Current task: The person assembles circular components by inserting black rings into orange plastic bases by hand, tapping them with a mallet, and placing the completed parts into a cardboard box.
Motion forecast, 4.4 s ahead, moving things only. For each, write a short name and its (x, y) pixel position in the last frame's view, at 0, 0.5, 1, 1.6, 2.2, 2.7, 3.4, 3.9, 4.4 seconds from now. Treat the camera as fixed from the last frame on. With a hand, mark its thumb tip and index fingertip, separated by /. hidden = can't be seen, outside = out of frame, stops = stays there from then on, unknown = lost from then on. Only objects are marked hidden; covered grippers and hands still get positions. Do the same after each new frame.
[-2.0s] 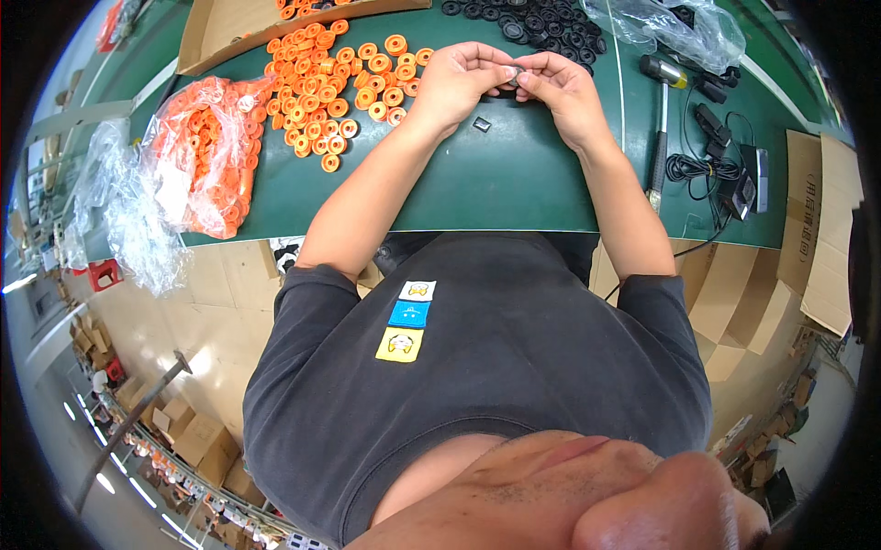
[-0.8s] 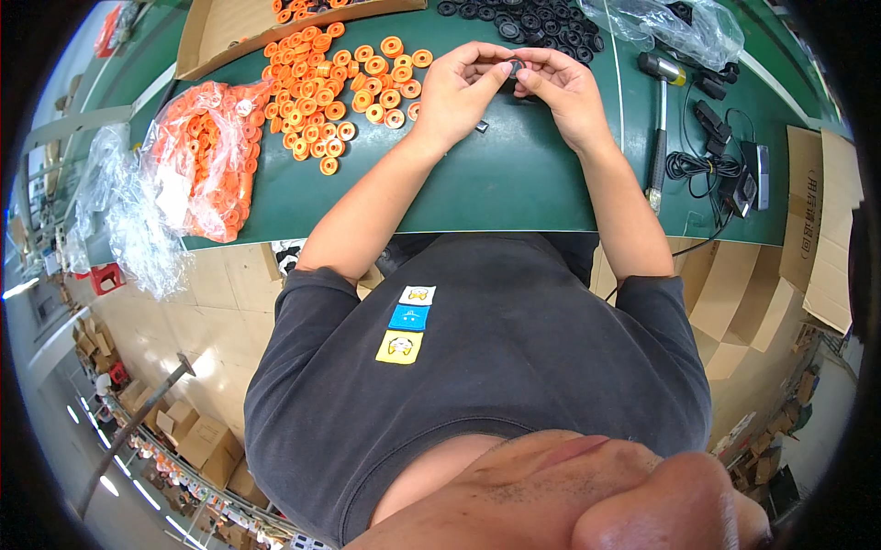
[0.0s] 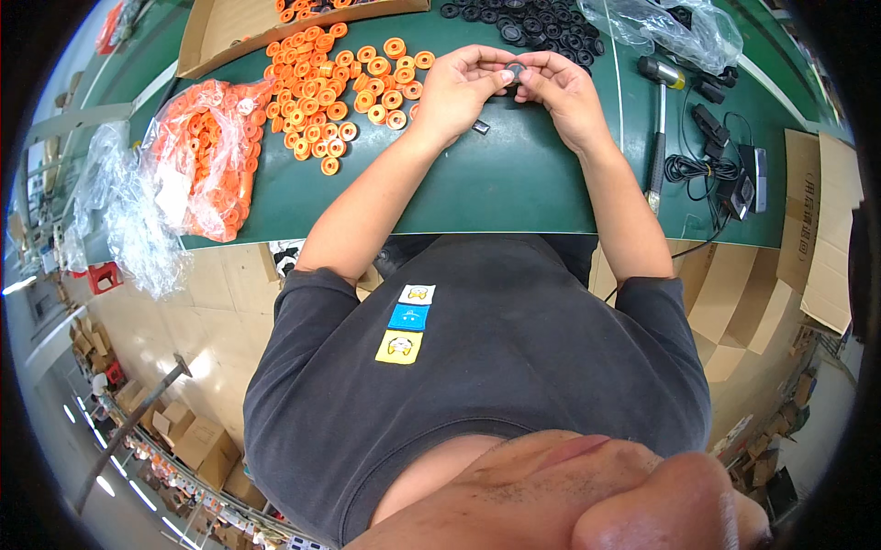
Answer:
mallet with yellow and black head: (661, 122) (661, 122) (652, 131) (553, 129) (548, 128) (559, 121) (647, 126) (652, 124) (645, 124)
black plastic ring: (513, 71) (508, 92) (501, 90) (501, 90) (501, 90) (501, 90) (508, 77) (512, 76) (523, 81)
orange plastic base: hidden hidden (499, 92) (499, 92) (499, 92) (499, 92) (506, 78) (510, 78) (521, 80)
left hand: (512, 75)/(514, 60) (504, 89)/(511, 79) (493, 72)/(505, 61) (485, 61)/(494, 45) (476, 58)/(485, 37) (470, 57)/(481, 35) (513, 93)/(512, 68) (520, 92)/(521, 66) (526, 99)/(532, 67)
right hand: (522, 74)/(512, 61) (644, 125)/(668, 104) (645, 175)/(651, 149) (576, 173)/(571, 129) (567, 170)/(562, 123) (574, 167)/(572, 121) (633, 165)/(648, 130) (645, 158)/(662, 132) (549, 117)/(556, 77)

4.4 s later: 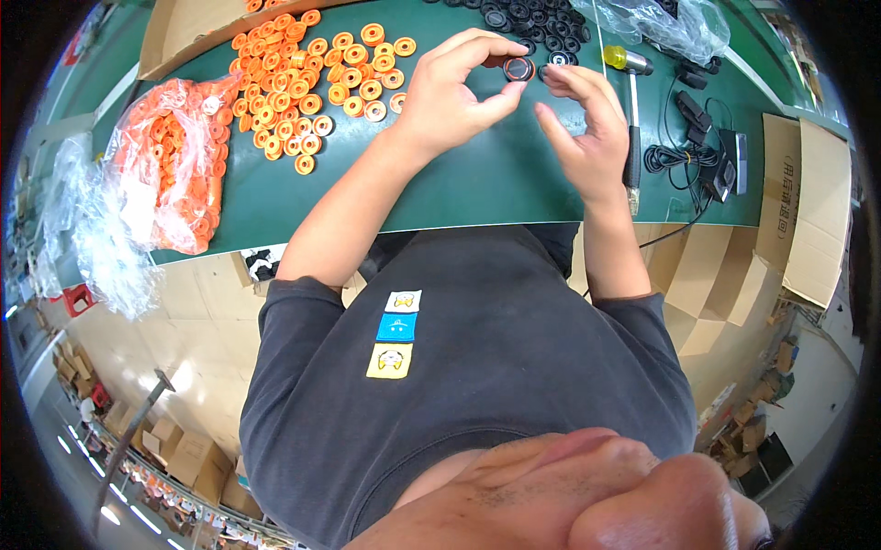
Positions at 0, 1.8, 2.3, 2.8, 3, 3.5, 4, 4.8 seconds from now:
black plastic ring: (518, 69) (543, 95) (544, 91) (538, 80) (539, 81) stops
orange plastic base: (518, 69) (549, 87) (547, 82) (540, 73) (540, 80) stops
left hand: (515, 87)/(523, 55) (525, 100)/(536, 78) (527, 99)/(536, 77) (521, 79)/(527, 59) (522, 80)/(528, 60) (521, 86)/(536, 69) stops
right hand: (539, 105)/(548, 65) (542, 107)/(552, 86) (532, 105)/(547, 86) (535, 95)/(539, 65) (533, 102)/(539, 65) (538, 107)/(544, 71) stops

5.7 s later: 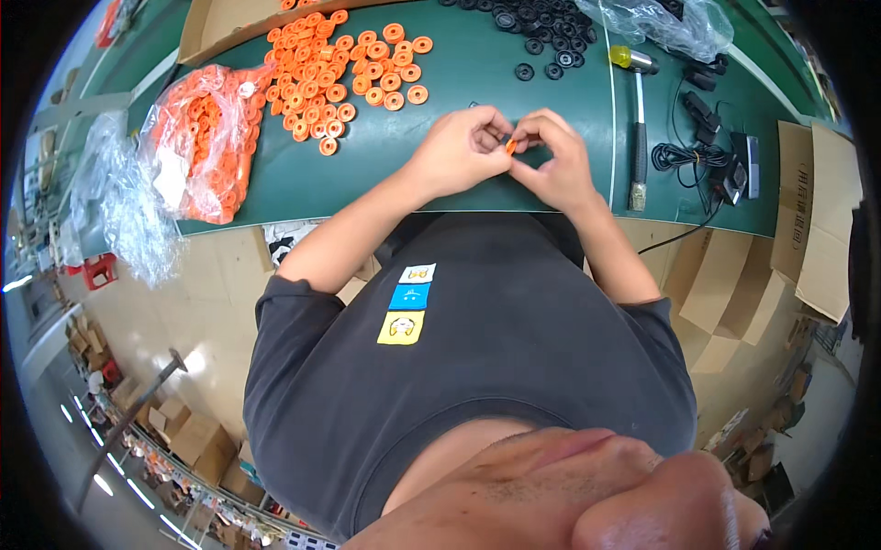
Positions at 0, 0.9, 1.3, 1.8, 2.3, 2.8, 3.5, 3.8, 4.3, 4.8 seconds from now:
black plastic ring: (505, 142) (506, 106) (506, 106) hidden hidden hidden (519, 73) (514, 79) stops
orange plastic base: (511, 146) (512, 107) (511, 108) (485, 223) (515, 115) (510, 99) (502, 74) (503, 79) (504, 82) (509, 84)
left hand: (502, 154)/(509, 139) (503, 105)/(511, 96) (499, 114)/(514, 98) (483, 226)/(488, 215) (491, 108)/(490, 83) (512, 98)/(506, 75) (495, 79)/(503, 61) (501, 84)/(510, 67) (505, 93)/(513, 69) (503, 98)/(514, 70)
right hand: (507, 156)/(516, 138) (502, 118)/(512, 98) (509, 116)/(518, 98) (478, 237)/(482, 217) (509, 127)/(513, 108) (505, 102)/(503, 77) (521, 89)/(526, 68) (517, 97)/(517, 79) (515, 96)/(519, 69) (511, 101)/(513, 73)

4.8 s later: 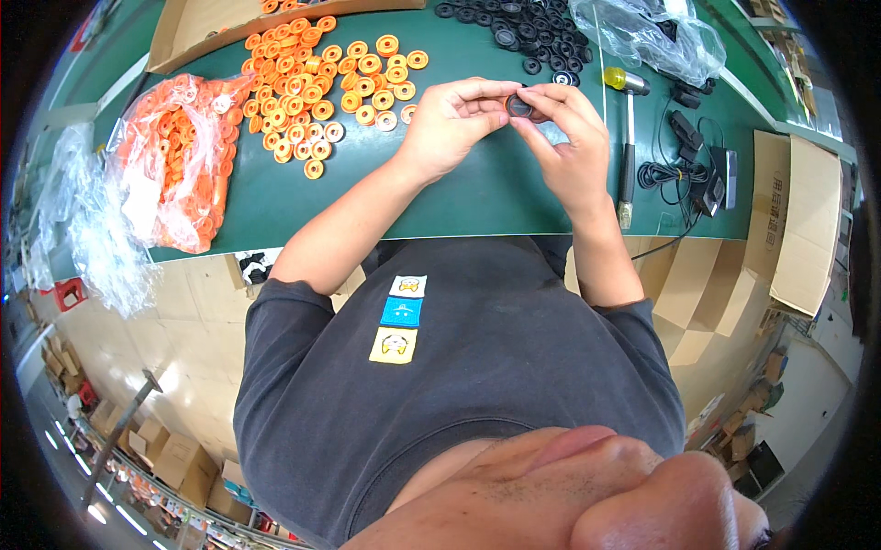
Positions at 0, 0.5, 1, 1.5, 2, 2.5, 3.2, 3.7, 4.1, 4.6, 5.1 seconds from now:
mallet with yellow and black head: (630, 133) (630, 133) (630, 133) (630, 133) (630, 133) (607, 154) (563, 146) (631, 146) (631, 138) stops
black plastic ring: (519, 104) (516, 105) (506, 104) (502, 106) (497, 110) (494, 108) (494, 108) (493, 104) outside hidden hidden
orange plastic base: (518, 106) hidden hidden hidden (498, 111) (495, 110) (495, 110) (493, 105) outside hidden hidden
left hand: (506, 118)/(517, 88) (504, 106)/(513, 85) (500, 104)/(492, 83) (495, 102)/(471, 92) (494, 110)/(498, 103) (464, 72)/(470, 62) (465, 78)/(470, 63) (492, 117)/(492, 94) (433, 6)/outside (423, 50)/(408, 26) (397, 43)/(393, 25)
right hand: (516, 122)/(522, 94) (510, 120)/(516, 94) (512, 106)/(502, 90) (506, 105)/(499, 91) (621, 144)/(644, 127) (602, 181)/(596, 156) (567, 180)/(569, 135) (617, 160)/(628, 134) (625, 146)/(642, 122) (686, 415)/(740, 463) (674, 418)/(710, 397)

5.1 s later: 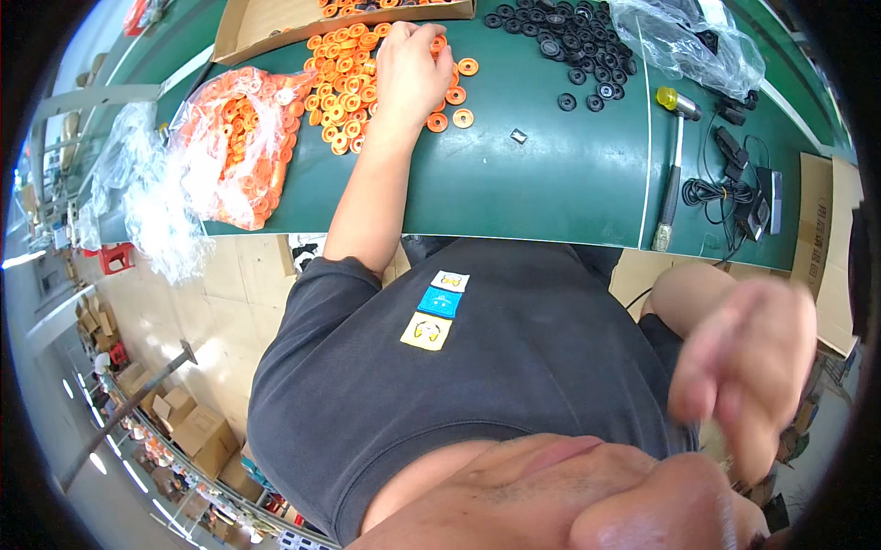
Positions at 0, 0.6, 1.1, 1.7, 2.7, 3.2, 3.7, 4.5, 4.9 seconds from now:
black plastic ring: (566, 102) (567, 102) (553, 98) (555, 101) (548, 101) (554, 99) (548, 103) (546, 106) (544, 97)
left hand: (445, 51)/(440, 34) (535, 91)/(544, 76) (540, 103)/(548, 82) (539, 106)/(548, 88) (540, 112)/(546, 89) (541, 108)/(547, 87) (536, 111)/(545, 89) (538, 103)/(545, 92) (539, 98)/(545, 86)
right hand: (684, 427)/(725, 409) (562, 110)/(563, 87) (551, 112)/(560, 99) (551, 113)/(551, 83) (548, 115)/(550, 89) (552, 112)/(553, 85) (547, 116)/(550, 91) (543, 119)/(545, 92) (547, 105)/(551, 83)

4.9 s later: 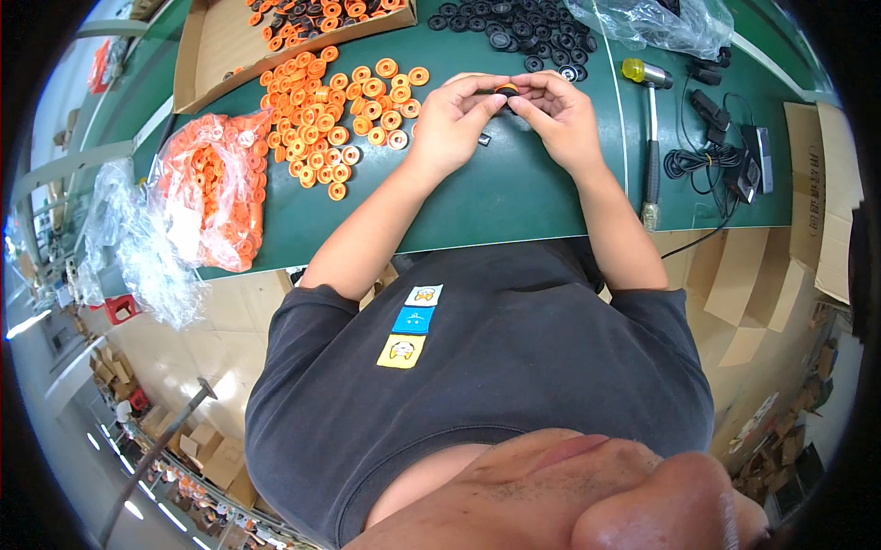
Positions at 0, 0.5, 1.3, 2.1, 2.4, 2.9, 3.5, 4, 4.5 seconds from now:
mallet with yellow and black head: (652, 126) (652, 126) (642, 150) (554, 133) (597, 126) (665, 124) stops
black plastic ring: (505, 94) (505, 97) (499, 104) (498, 101) (498, 101) (461, 51) hidden hidden hidden
orange plastic base: (505, 88) (505, 93) (499, 105) (499, 102) (499, 102) (462, 53) hidden hidden hidden
black plastic ring: hidden hidden (551, 91) (551, 91) (551, 91) (551, 91) (555, 99) (509, 75) (502, 78)
left hand: (500, 95)/(505, 82) (497, 97)/(502, 84) (492, 93)/(490, 80) (471, 78)/(476, 61) (487, 97)/(491, 70) (469, 57)/(465, 34) (396, 65)/(386, 51) (484, 77)/(491, 59) (493, 89)/(495, 65)
right hand: (510, 102)/(511, 77) (507, 105)/(507, 89) (635, 168)/(635, 139) (569, 173)/(565, 126) (595, 161)/(598, 122) (650, 149)/(663, 117) (550, 102)/(552, 78) (503, 80)/(506, 63) (504, 92)/(506, 66)

